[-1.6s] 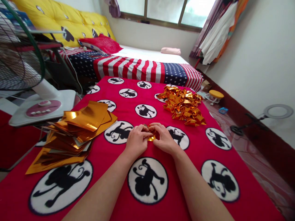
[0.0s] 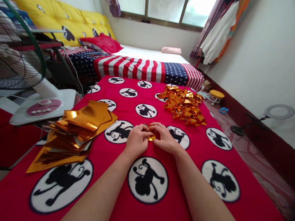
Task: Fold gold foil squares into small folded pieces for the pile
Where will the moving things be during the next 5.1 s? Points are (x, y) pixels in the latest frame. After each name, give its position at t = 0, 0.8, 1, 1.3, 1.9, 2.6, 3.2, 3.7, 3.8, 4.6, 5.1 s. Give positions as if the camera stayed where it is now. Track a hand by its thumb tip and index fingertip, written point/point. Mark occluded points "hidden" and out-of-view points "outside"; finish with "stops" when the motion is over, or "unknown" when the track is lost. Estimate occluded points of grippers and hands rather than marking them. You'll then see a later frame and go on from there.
left hand: (147, 136)/(155, 135) (147, 137)/(155, 135) (147, 136)/(155, 135) (147, 137)/(155, 135) (147, 136)/(155, 134) (146, 137)/(155, 135) (147, 136)/(154, 135) (147, 137)/(155, 135) (147, 137)/(155, 135) (147, 136)/(155, 135) (141, 132)/(149, 131)

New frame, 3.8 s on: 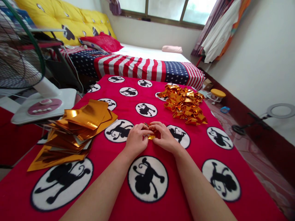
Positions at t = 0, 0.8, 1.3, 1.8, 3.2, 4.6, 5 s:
small folded gold foil piece: (152, 134) (151, 135) (150, 133) (150, 131) (150, 129) stops
left hand: (147, 136)/(155, 134) (147, 136)/(155, 134) (141, 131)/(149, 130) (139, 130)/(148, 125) (142, 132)/(150, 129) (144, 131)/(148, 130) (143, 126)/(143, 128)
right hand: (155, 138)/(149, 130) (155, 138)/(149, 130) (156, 138)/(148, 131) (158, 139)/(149, 128) (157, 134)/(155, 131) (154, 130)/(155, 134) (154, 129)/(155, 131)

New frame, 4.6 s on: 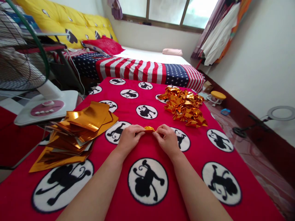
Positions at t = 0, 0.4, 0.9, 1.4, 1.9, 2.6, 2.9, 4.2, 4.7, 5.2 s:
left hand: (145, 133)/(148, 132) (143, 128)/(143, 130) (144, 128)/(143, 130) (143, 128)/(142, 130) (144, 128)/(141, 129) (144, 126)/(143, 127) (147, 127)/(148, 127) (143, 124)/(143, 124) (147, 126)/(147, 127) (144, 125)/(143, 130)
right hand: (154, 132)/(155, 136) (155, 131)/(155, 133) (156, 130)/(156, 133) (155, 131)/(156, 133) (156, 131)/(156, 133) (155, 128)/(154, 127) (155, 129)/(154, 130) (152, 130)/(154, 137) (153, 129)/(154, 134) (156, 128)/(156, 134)

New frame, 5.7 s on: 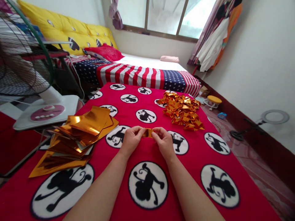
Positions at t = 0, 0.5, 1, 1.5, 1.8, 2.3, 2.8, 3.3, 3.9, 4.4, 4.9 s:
left hand: (146, 129)/(146, 132) (150, 134)/(150, 129) (146, 133)/(149, 128) (143, 132)/(148, 128) (145, 132)/(149, 129) stops

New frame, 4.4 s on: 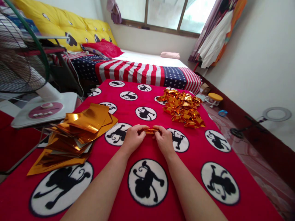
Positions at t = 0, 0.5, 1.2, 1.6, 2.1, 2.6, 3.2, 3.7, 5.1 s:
left hand: (144, 132)/(150, 128) (144, 132)/(150, 128) (144, 132)/(150, 128) (144, 132)/(150, 128) (144, 132)/(150, 128) (144, 132)/(149, 128) (143, 130)/(148, 128) (141, 131)/(144, 128) (143, 131)/(142, 134)

